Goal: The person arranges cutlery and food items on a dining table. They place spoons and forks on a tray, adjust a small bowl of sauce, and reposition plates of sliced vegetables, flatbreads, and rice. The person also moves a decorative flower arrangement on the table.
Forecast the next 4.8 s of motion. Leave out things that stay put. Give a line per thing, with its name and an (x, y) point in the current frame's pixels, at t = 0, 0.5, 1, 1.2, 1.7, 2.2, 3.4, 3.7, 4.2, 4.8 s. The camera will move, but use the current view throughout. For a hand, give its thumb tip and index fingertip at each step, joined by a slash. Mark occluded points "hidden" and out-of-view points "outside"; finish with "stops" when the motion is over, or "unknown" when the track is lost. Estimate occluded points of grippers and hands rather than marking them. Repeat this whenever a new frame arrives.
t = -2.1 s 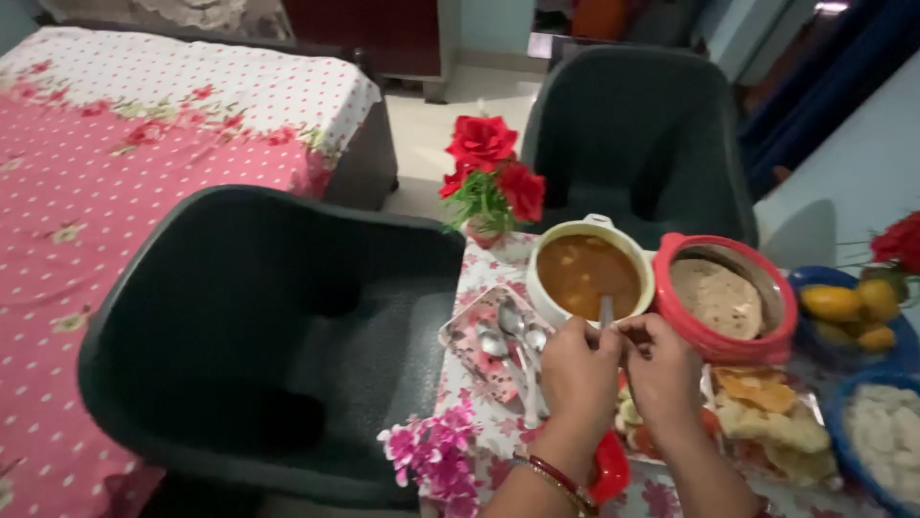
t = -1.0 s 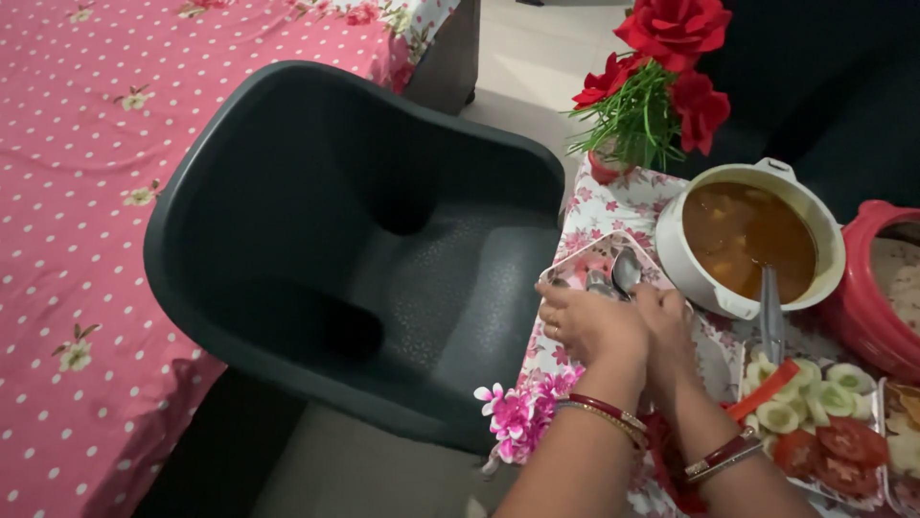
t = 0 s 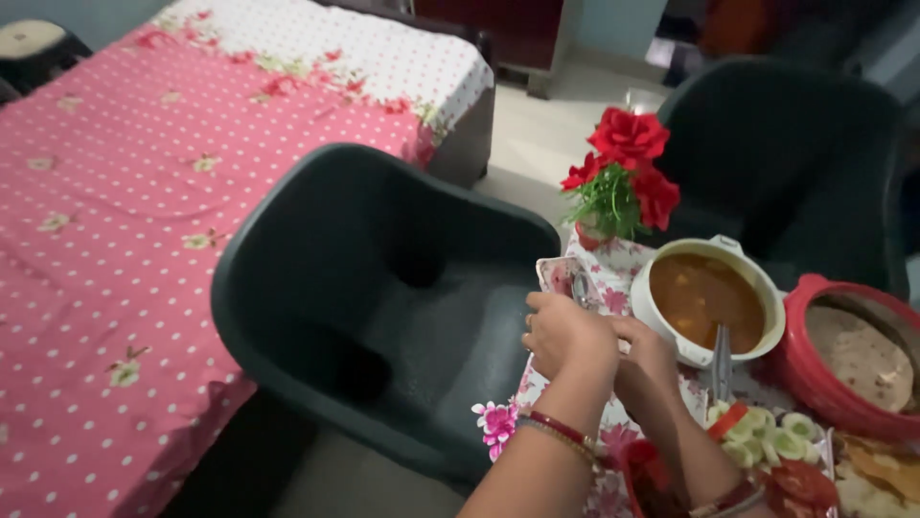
pink floral square tray: (572, 292) (746, 311) outside outside outside outside outside outside outside outside
bunch of steel spoons: (582, 291) (772, 321) outside hidden hidden hidden hidden hidden outside outside
left hand: (593, 319)/(545, 309) (661, 324)/(672, 303) (860, 363)/(857, 385) (901, 381)/(895, 397) outside outside (882, 435)/(868, 423) (846, 427)/(828, 408) (840, 475)/(787, 313) outside
right hand: (590, 346)/(592, 327) (740, 368)/(739, 317) outside outside outside outside outside outside outside outside

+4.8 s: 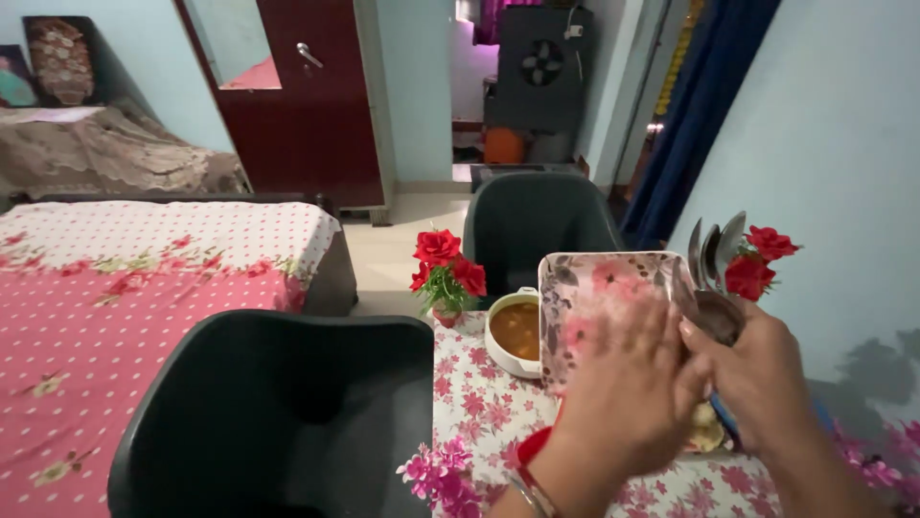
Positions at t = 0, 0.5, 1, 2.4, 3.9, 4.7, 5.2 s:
pink floral square tray: (615, 317) (645, 322) (677, 328) (657, 374) (647, 377) (657, 375) (655, 377)
bunch of steel spoons: (713, 285) (745, 290) (771, 291) (642, 367) (655, 371) (650, 364) (642, 359)
left hand: (708, 367)/(675, 308) (762, 393)/(712, 315) (620, 330)/(601, 251) (634, 350)/(573, 322) (652, 380)/(619, 345) (641, 373)/(625, 345) (635, 356)/(625, 345)
right hand: (686, 328)/(691, 312) (720, 335)/(718, 307) (742, 336)/(746, 309) (666, 402)/(649, 366) (708, 363)/(696, 343) (672, 390)/(674, 373) (657, 407)/(671, 396)

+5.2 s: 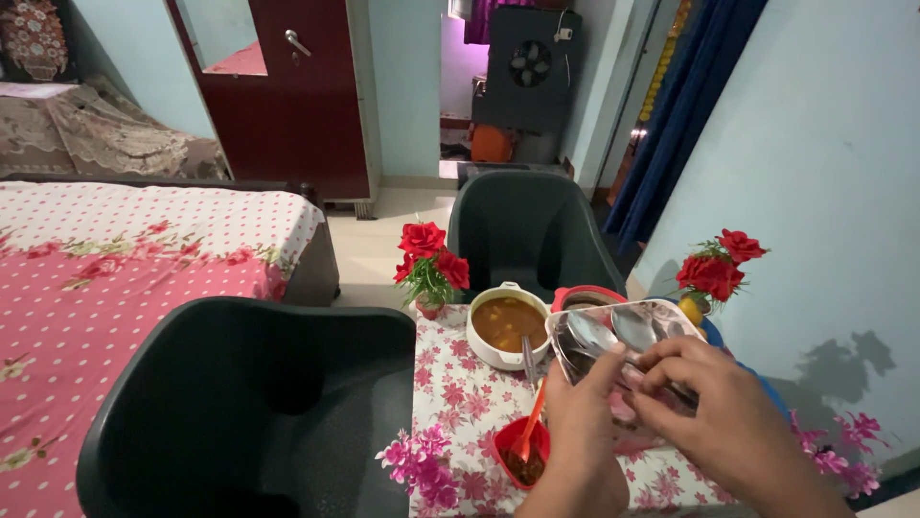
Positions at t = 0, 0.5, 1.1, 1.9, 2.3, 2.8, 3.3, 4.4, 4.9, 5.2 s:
pink floral square tray: (630, 367) (625, 364) (624, 360) (622, 365) (626, 369) (629, 370) (624, 365) (615, 366) (610, 364) (608, 364)
bunch of steel spoons: (618, 350) (617, 352) (612, 346) (613, 352) (618, 355) (620, 361) (616, 360) (607, 356) (599, 360) (597, 357)
left hand: (611, 346)/(603, 336) (624, 351)/(599, 333) (626, 338)/(597, 335) (605, 362)/(590, 342) (612, 366)/(595, 343) (614, 368)/(597, 347) (606, 360)/(595, 337) (600, 352)/(594, 340) (593, 366)/(584, 341) (582, 362)/(580, 346)
right hand: (630, 396)/(644, 386) (632, 385)/(638, 391) (627, 379)/(642, 383) (636, 393)/(637, 377) (639, 398)/(640, 374) (640, 394)/(643, 364) (650, 373)/(649, 361) (632, 376)/(635, 361) (625, 385)/(629, 368) (626, 389)/(626, 372)

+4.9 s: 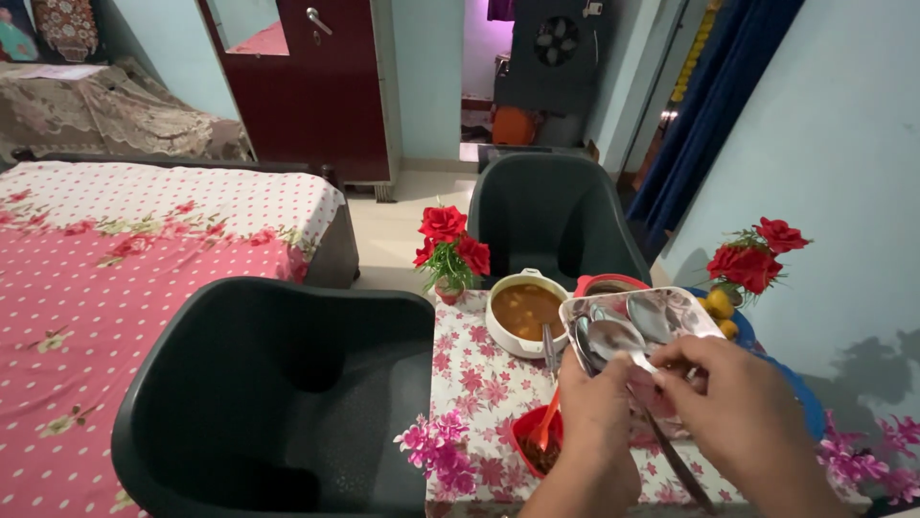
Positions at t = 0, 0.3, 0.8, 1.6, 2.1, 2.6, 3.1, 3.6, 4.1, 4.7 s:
pink floral square tray: (641, 354) (639, 354) (621, 353) (625, 351) (617, 356) (563, 357) (519, 367) (523, 386) (503, 372) (502, 387)
bunch of steel spoons: (630, 350) (628, 346) (610, 350) (625, 347) (613, 354) (557, 358) (513, 369) (519, 386) (498, 375) (495, 391)
left hand: (623, 355)/(614, 330) (611, 351)/(610, 334) (594, 347)/(585, 325) (612, 343)/(592, 322) (593, 338)/(574, 324) (555, 370)/(525, 361) (503, 382)/(478, 370) (508, 388)/(495, 380) (476, 382)/(467, 371) (483, 392)/(467, 390)
right hand: (657, 376)/(662, 358) (659, 380)/(659, 362) (636, 414)/(639, 390) (691, 355)/(697, 341) (676, 359)/(673, 333) (615, 372)/(612, 355) (570, 409)/(573, 377) (575, 428)/(575, 398) (540, 408)/(545, 387) (537, 427)/(539, 421)

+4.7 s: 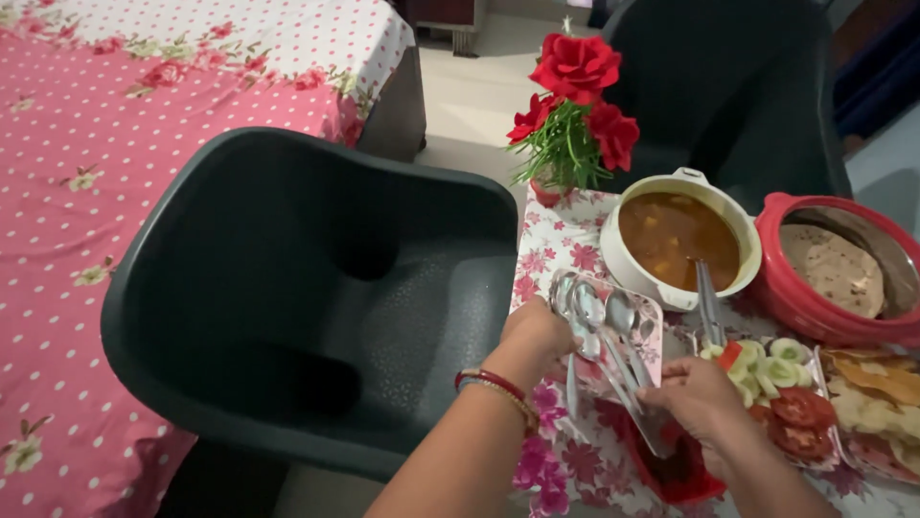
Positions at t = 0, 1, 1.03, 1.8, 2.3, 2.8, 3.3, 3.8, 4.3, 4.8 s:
pink floral square tray: (604, 334) (596, 344) (594, 345) (584, 332) (590, 338) (593, 337) (585, 339) stops
small red sauce bowl: (673, 460) (673, 460) (673, 460) (673, 460) (665, 430) (668, 430) (668, 431) (681, 453) stops
orange plastic spoon: hidden hidden hidden (713, 373) (713, 359) (718, 355) (713, 359) (683, 394) stops
left hand: (580, 341)/(554, 329) (551, 334)/(542, 318) (550, 332)/(542, 318) (536, 318)/(526, 296) (559, 336)/(538, 319) (608, 340)/(558, 309) (652, 333)/(613, 303) (873, 455)/(862, 426) (825, 490)/(810, 461) (827, 501)/(825, 484)
right hand: (643, 393)/(644, 383) (634, 394)/(637, 389) (634, 394)/(635, 388) (633, 397)/(623, 378) (638, 458)/(661, 369) (644, 482)/(662, 368) (647, 474)/(676, 362) (803, 474)/(810, 468) (771, 475)/(767, 470) (778, 462)/(774, 466)

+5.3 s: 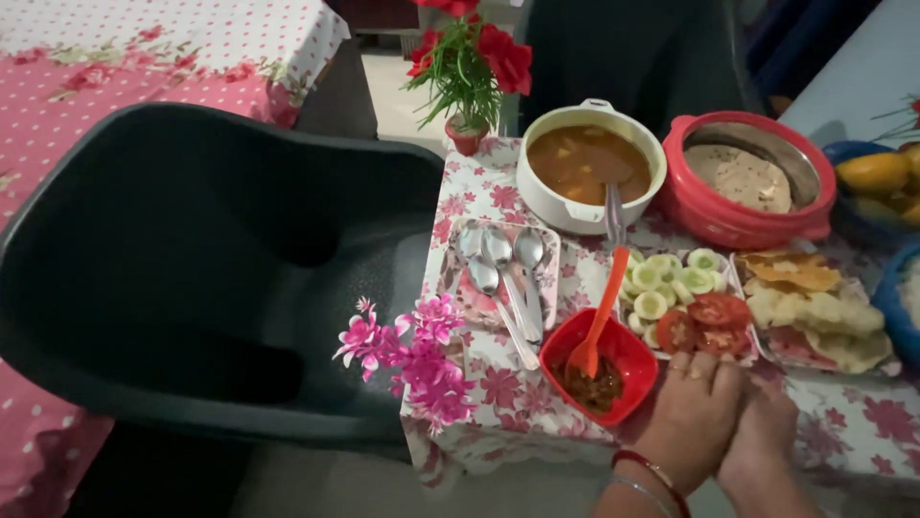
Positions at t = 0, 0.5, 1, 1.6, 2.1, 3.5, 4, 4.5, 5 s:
plate of sliced cucumber and tomato: (687, 305) (685, 308) (684, 322) (685, 333) (683, 339) (688, 346) stops
plate of fried papad: (814, 312) (814, 312) (814, 312) (814, 312) (814, 312) (799, 309) (820, 332) (826, 359) (825, 361)
left hand: (727, 395)/(732, 372) (718, 386)/(721, 363) (723, 397)/(729, 365) (724, 404)/(726, 382) (727, 412)/(732, 392) (751, 425)/(795, 396) (792, 438)/(821, 375) (811, 475)/(826, 408) (797, 465)/(823, 419)
right hand: (735, 372)/(726, 366) (722, 358)/(719, 354) (722, 353)/(713, 355) (730, 386)/(752, 372) (742, 392)/(752, 374) (789, 346)/(788, 346) (804, 361)/(803, 363) (826, 403)/(815, 391) (825, 403)/(814, 393)

